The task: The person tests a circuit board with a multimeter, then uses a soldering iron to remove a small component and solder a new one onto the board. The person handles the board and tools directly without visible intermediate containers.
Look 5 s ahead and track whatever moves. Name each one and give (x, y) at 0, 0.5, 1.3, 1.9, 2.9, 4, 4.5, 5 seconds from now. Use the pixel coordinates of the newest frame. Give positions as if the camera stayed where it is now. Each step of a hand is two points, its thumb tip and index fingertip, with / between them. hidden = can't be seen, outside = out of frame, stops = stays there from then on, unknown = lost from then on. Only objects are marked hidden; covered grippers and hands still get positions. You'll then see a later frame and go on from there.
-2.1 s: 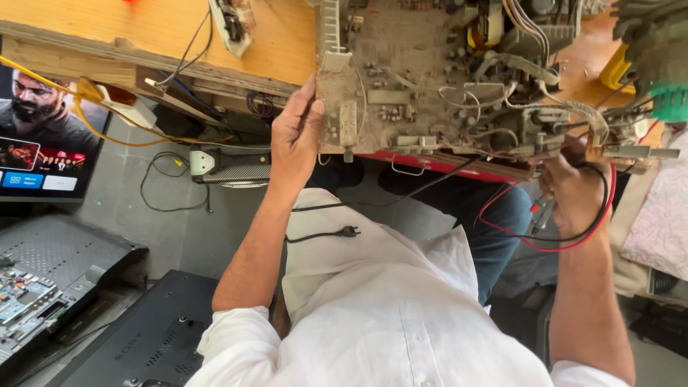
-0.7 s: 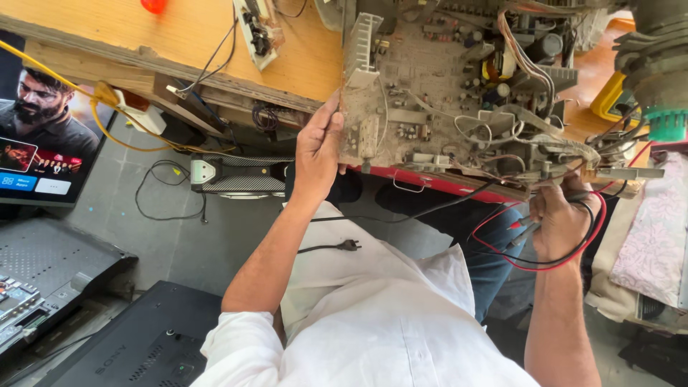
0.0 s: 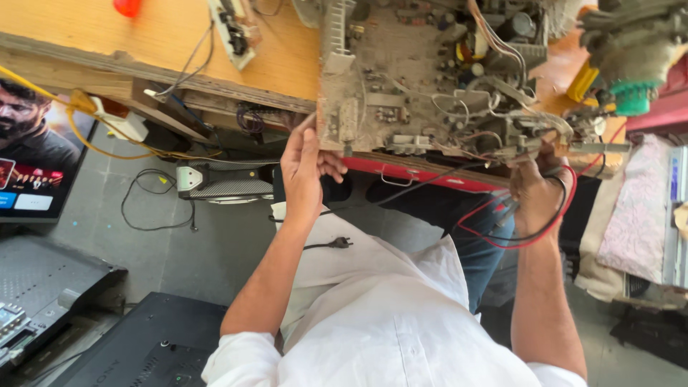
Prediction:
large dusty TV circuit board: (432, 75) (424, 80) (434, 94) (440, 101) (432, 102) stops
red and black multimeter probes: (507, 207) (494, 228) (441, 237) (480, 246) (508, 238) (452, 245) (434, 228) (426, 244)
left hand: (307, 132)/(322, 112) (299, 145)/(320, 148) (282, 149)/(303, 156) (260, 141)/(282, 146) (279, 136)/(296, 153) (428, 259)/(430, 235) (406, 229)/(405, 219) (388, 237)/(399, 220)
right hand: (523, 154)/(526, 154) (517, 169)/(508, 176) (441, 190)/(433, 185) (503, 202)/(492, 204) (530, 187)/(525, 191) (476, 243)/(435, 225) (417, 232)/(418, 223) (392, 246)/(401, 230)

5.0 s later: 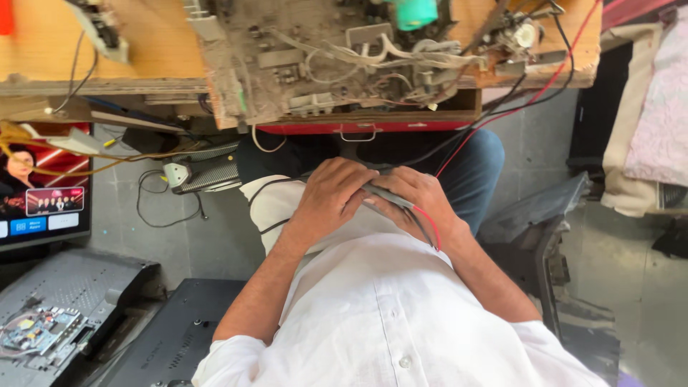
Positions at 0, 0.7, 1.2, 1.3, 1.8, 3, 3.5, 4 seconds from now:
red and black multimeter probes: (389, 197) (425, 175) (453, 134) (444, 128) (403, 116) stops
left hand: (365, 193)/(371, 174) (361, 181)/(358, 160) (324, 172)/(318, 174) (327, 173)/(318, 180) (307, 167)/(305, 168) unknown
right hand: (367, 203)/(373, 184) (415, 180)/(420, 163) (444, 133)/(445, 112) (436, 123)/(435, 104) (427, 125)/(427, 108) (341, 174)/(332, 167) (347, 196)/(338, 185) (358, 192)/(372, 177)

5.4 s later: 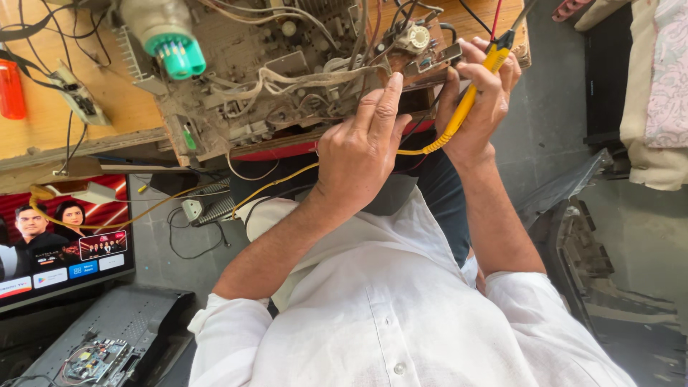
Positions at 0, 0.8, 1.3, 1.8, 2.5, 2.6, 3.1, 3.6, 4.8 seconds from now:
yellow soldering iron: (484, 73) (507, 89) (533, 99) (588, 73) (534, 38) (530, 42) (516, 28) (568, 143) (496, 161)
small green and brown circuit board: (419, 52) (429, 57) (436, 68) (451, 52) (426, 8) (427, 9) (419, 19) outside outside
left hand: (409, 121)/(397, 74) (383, 112)/(409, 80) (406, 118)/(403, 92) (402, 112)/(384, 40) (360, 51)/(381, 7) (360, 53)/(381, 0) (368, 54)/(386, 18) (365, 43)/(383, 6) (381, 53)/(383, 10)
right hand: (453, 67)/(462, 69) (458, 86)/(487, 88) (472, 103)/(510, 103) (504, 90)/(558, 84) (417, 82)/(509, 30) (405, 95)/(499, 36) (399, 104)/(477, 29) (569, 232)/(581, 124) (528, 177)/(507, 137)

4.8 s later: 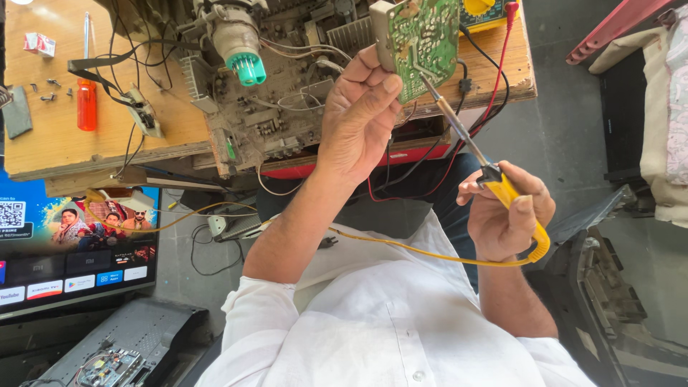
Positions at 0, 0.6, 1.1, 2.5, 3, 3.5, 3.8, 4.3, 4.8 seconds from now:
yellow soldering iron: (497, 185) (502, 179) (497, 192) (512, 200) (521, 196) (526, 195) (525, 199) (519, 200) (517, 195)
small green and brown circuit board: (419, 43) (422, 45) (425, 48) (429, 48) (427, 51) (426, 56) (427, 57) (423, 58) (421, 56)
left hand: (391, 87)/(394, 53) (401, 91)/(398, 59) (412, 96)/(398, 70) (408, 101)/(397, 58) (404, 101)/(389, 63) (397, 104)/(388, 63) (399, 105)/(392, 54) stops
right hand: (527, 201)/(507, 164) (533, 193)/(510, 157) (513, 213)/(510, 173) (509, 220)/(516, 190) (523, 219)/(528, 182) (532, 218)/(534, 177) (528, 222)/(533, 187) (519, 222)/(528, 187) (517, 218)/(525, 184)

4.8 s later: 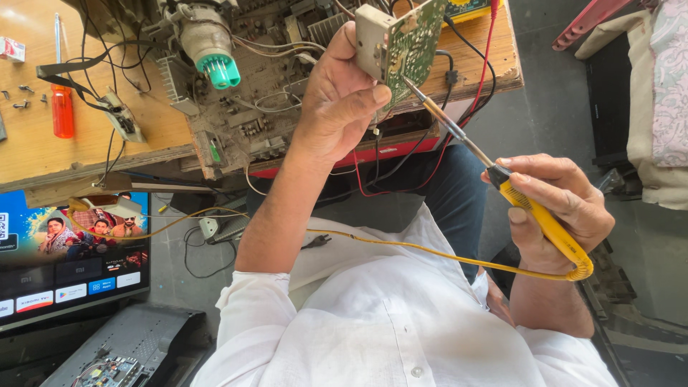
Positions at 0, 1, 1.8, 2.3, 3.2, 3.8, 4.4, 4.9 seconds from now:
yellow soldering iron: (509, 188) (507, 191) (498, 196) (503, 190) (503, 189) (498, 186) stops
small green and brown circuit board: (406, 48) (416, 45) (416, 43) (416, 39) (418, 39) (415, 38) (423, 50) (422, 49)
left hand: (384, 99)/(376, 48) (387, 92)/(379, 30) (393, 87)/(382, 28) (391, 83)/(378, 24) (397, 80)/(377, 27) (394, 75)/(372, 20) (390, 74)/(382, 25) (380, 71)/(382, 21)
right hand: (509, 211)/(516, 176) (504, 212)/(512, 183) (481, 205)/(492, 195) (490, 208)/(504, 188) (486, 206)/(503, 188) (483, 204)/(499, 183) stops

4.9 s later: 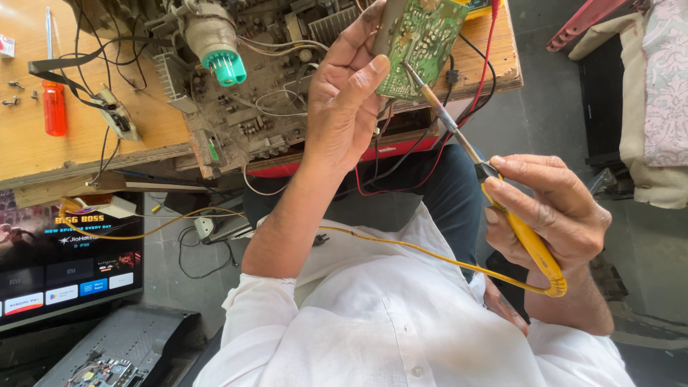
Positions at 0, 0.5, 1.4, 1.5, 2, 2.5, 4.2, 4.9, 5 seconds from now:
yellow soldering iron: (495, 186) (502, 185) (505, 185) (505, 183) (526, 183) (609, 169) hidden (482, 141) (479, 140)
small black electronic component: hidden hidden hidden hidden hidden hidden (209, 191) (142, 252) (145, 252)
left hand: (379, 67)/(380, 18) (377, 66)/(380, 19) (377, 72)/(374, 30) (378, 72)/(373, 33) (387, 78)/(377, 37) (384, 77)/(379, 43) (198, 198)/(198, 177) (144, 260)/(142, 237) (145, 261)/(144, 239)
right hand: (482, 202)/(496, 182) (498, 198)/(510, 174) (494, 208)/(508, 180) (492, 205)/(507, 179) (516, 198)/(532, 173) (618, 182)/(615, 152) unknown

